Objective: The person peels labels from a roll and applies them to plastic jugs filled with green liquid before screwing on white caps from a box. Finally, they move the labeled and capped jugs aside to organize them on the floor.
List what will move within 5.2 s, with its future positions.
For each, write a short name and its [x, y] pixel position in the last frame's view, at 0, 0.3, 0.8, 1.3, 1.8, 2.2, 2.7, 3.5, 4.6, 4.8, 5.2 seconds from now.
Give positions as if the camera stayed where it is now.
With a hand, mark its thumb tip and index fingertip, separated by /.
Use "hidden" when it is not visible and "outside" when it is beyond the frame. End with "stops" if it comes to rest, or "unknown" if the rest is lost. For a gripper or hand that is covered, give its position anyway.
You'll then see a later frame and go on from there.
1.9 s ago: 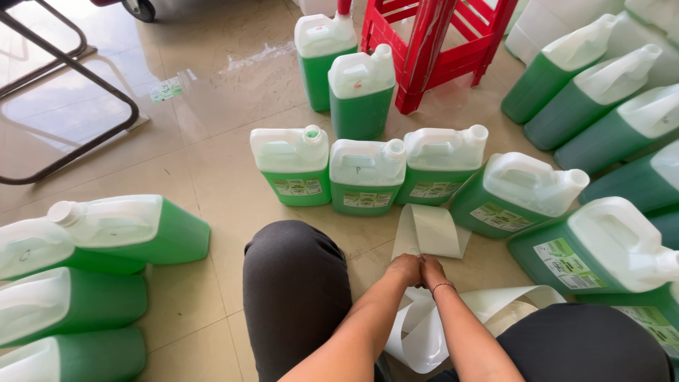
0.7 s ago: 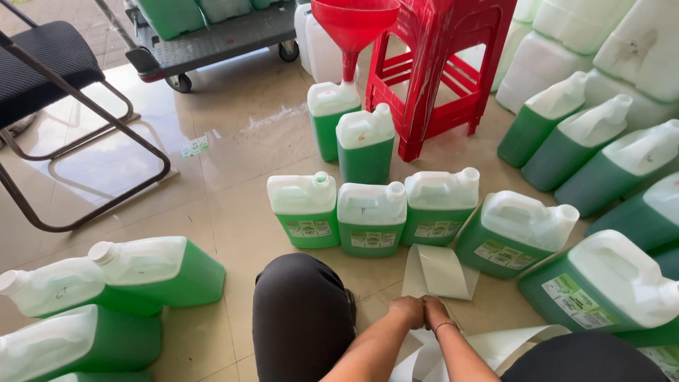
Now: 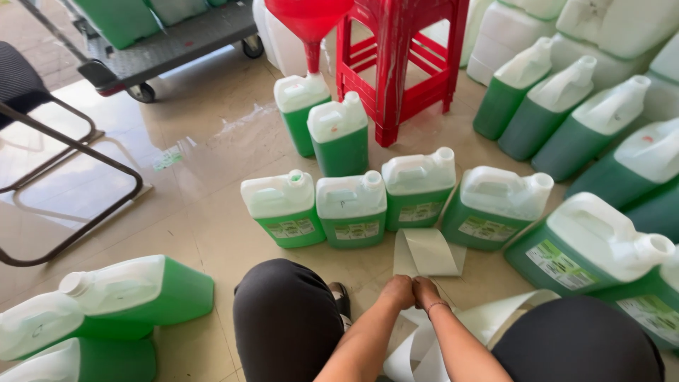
small translucent inner plug: hidden hidden hidden hidden hidden hidden [411, 271] [411, 274] [411, 275] [417, 264] [394, 187]
left hand: [412, 301]/[408, 291] [410, 299]/[404, 287] [417, 303]/[409, 287] [413, 298]/[408, 282] [412, 275]/[407, 263] [413, 280]/[409, 266] [411, 275]/[411, 268] [409, 270]/[407, 266] [408, 273]/[407, 271] [416, 262]/[414, 258] [388, 183]/[389, 179]
right hand: [413, 281]/[408, 288] [410, 278]/[404, 282] [410, 279]/[406, 283] [411, 276]/[403, 282] [410, 258]/[404, 261] [412, 261]/[405, 266] [415, 262]/[410, 272] [416, 269]/[413, 267] [412, 269]/[408, 268] [419, 259]/[416, 256] [393, 188]/[395, 184]

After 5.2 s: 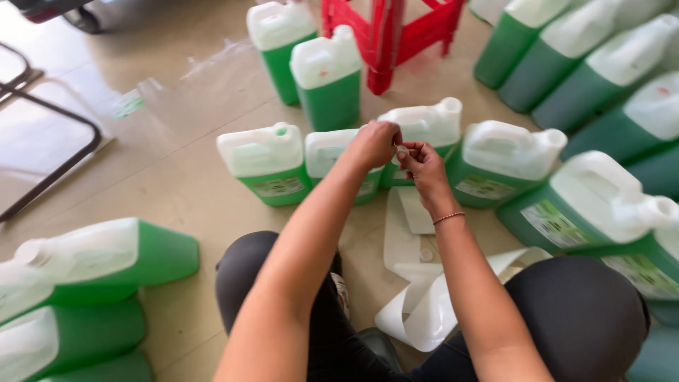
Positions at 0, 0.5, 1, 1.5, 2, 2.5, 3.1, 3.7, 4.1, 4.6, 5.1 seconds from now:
small translucent inner plug: [401, 150] [295, 120] [291, 127] [288, 132] [291, 128] [294, 128] [297, 130] [287, 130] stops
left hand: [394, 145]/[396, 140] [285, 124]/[285, 120] [279, 127]/[282, 125] [278, 131]/[278, 132] [294, 134]/[285, 129] [297, 136]/[287, 128] [297, 140]/[290, 128] [292, 141]/[287, 130] stops
right hand: [400, 151]/[402, 147] [296, 127]/[297, 119] [292, 131]/[291, 123] [287, 129]/[289, 128] [296, 128]/[303, 123] [292, 127]/[300, 123] [304, 132]/[297, 128] [300, 128]/[295, 129] [298, 132]/[292, 130] [293, 127]/[297, 127] [298, 130]/[300, 124]

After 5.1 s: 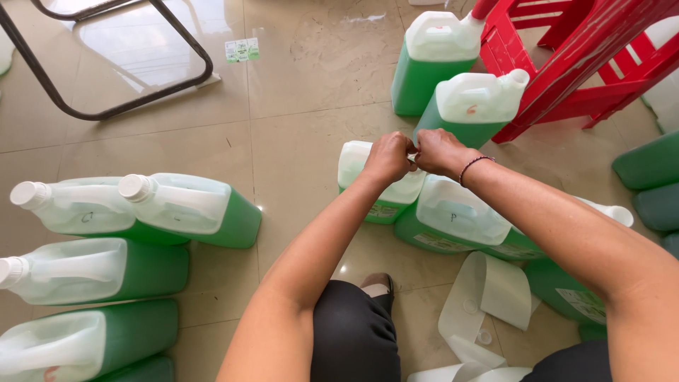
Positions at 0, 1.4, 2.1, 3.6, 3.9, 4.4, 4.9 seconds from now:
small translucent inner plug: [412, 156] [451, 164] hidden hidden hidden hidden hidden
left hand: [413, 166]/[414, 150] [454, 158]/[450, 155] [506, 294]/[510, 305] outside outside outside outside
right hand: [420, 158]/[425, 153] [454, 160]/[458, 155] [630, 322]/[626, 325] outside outside outside outside

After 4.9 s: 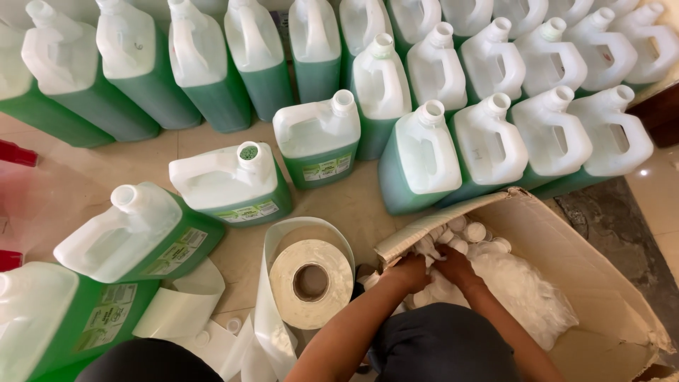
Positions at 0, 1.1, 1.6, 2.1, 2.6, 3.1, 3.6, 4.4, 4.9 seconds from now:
white screw cap: hidden [368, 205] [346, 88] [338, 96] [346, 98] [344, 99] [340, 101] [337, 105] [333, 101]
white screw cap: hidden [342, 202] [281, 218] [278, 223] [283, 226] [268, 224] [266, 223] [264, 224] [261, 224]
left hand: [431, 280]/[419, 262] [354, 200]/[357, 194] [295, 218]/[294, 197] [279, 210]/[293, 206] [284, 212]/[295, 209] [267, 210]/[279, 205] [265, 210]/[276, 204] [262, 209]/[272, 204] [259, 210]/[268, 206]
right hand: [429, 257]/[438, 245] [361, 221]/[364, 185] [342, 94]/[344, 72] [326, 101]/[352, 89] [336, 104]/[347, 88] [334, 82]/[356, 95] [333, 87]/[349, 90] [324, 95]/[357, 97] [325, 80]/[345, 89]

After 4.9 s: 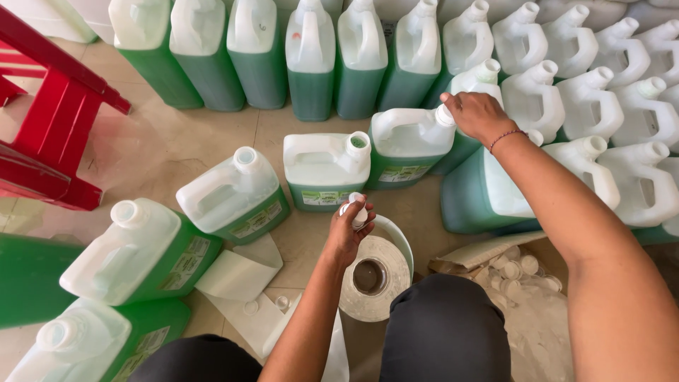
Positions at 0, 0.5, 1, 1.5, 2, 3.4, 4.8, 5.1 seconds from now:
white screw cap: [355, 213] [366, 216] [397, 215] [463, 234] [561, 254] [363, 137] [363, 144] [364, 143]
left hand: [359, 200]/[363, 198] [371, 200]/[379, 203] [384, 197]/[411, 200] [444, 206]/[467, 231] [529, 275]/[539, 276] [363, 154]/[352, 127] [356, 164]/[348, 130] [351, 162]/[347, 134]
right hand: [448, 93]/[458, 105] [376, 210]/[359, 199] [498, 262]/[494, 259] [484, 229]/[462, 214] [609, 239]/[549, 237] [358, 147]/[361, 119] [359, 149]/[364, 123] [363, 156]/[365, 133]

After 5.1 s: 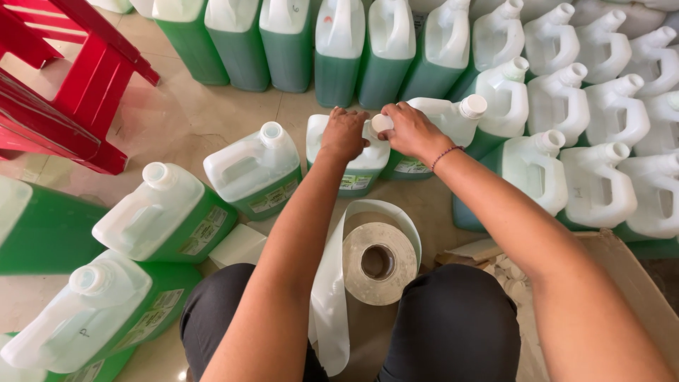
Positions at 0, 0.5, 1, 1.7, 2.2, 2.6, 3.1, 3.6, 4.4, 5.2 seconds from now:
labeled jug of green liquid: [347, 155] [345, 167] [345, 176] [345, 171] [344, 168] [344, 173] [345, 175] [344, 172] [354, 181] [364, 176]
white screw cap: [382, 124] [368, 124] [364, 134] [364, 129] [364, 122] [364, 129] [367, 132] [363, 125] hidden hidden
left hand: [367, 143]/[366, 115] [362, 154]/[340, 138] [365, 165]/[348, 156] [366, 159]/[356, 164] [366, 160]/[355, 164] [366, 161]/[355, 164] [369, 164]/[362, 169] [373, 152]/[359, 160] [378, 110]/[368, 111] [376, 126]/[386, 110]
right hand: [381, 137]/[384, 115] [364, 133]/[382, 119] [359, 125]/[376, 119] [354, 115]/[378, 114] [350, 121]/[378, 112] [357, 119]/[377, 112] [360, 134]/[374, 119] [367, 128]/[382, 134] [369, 184]/[378, 158] [373, 180]/[382, 161]

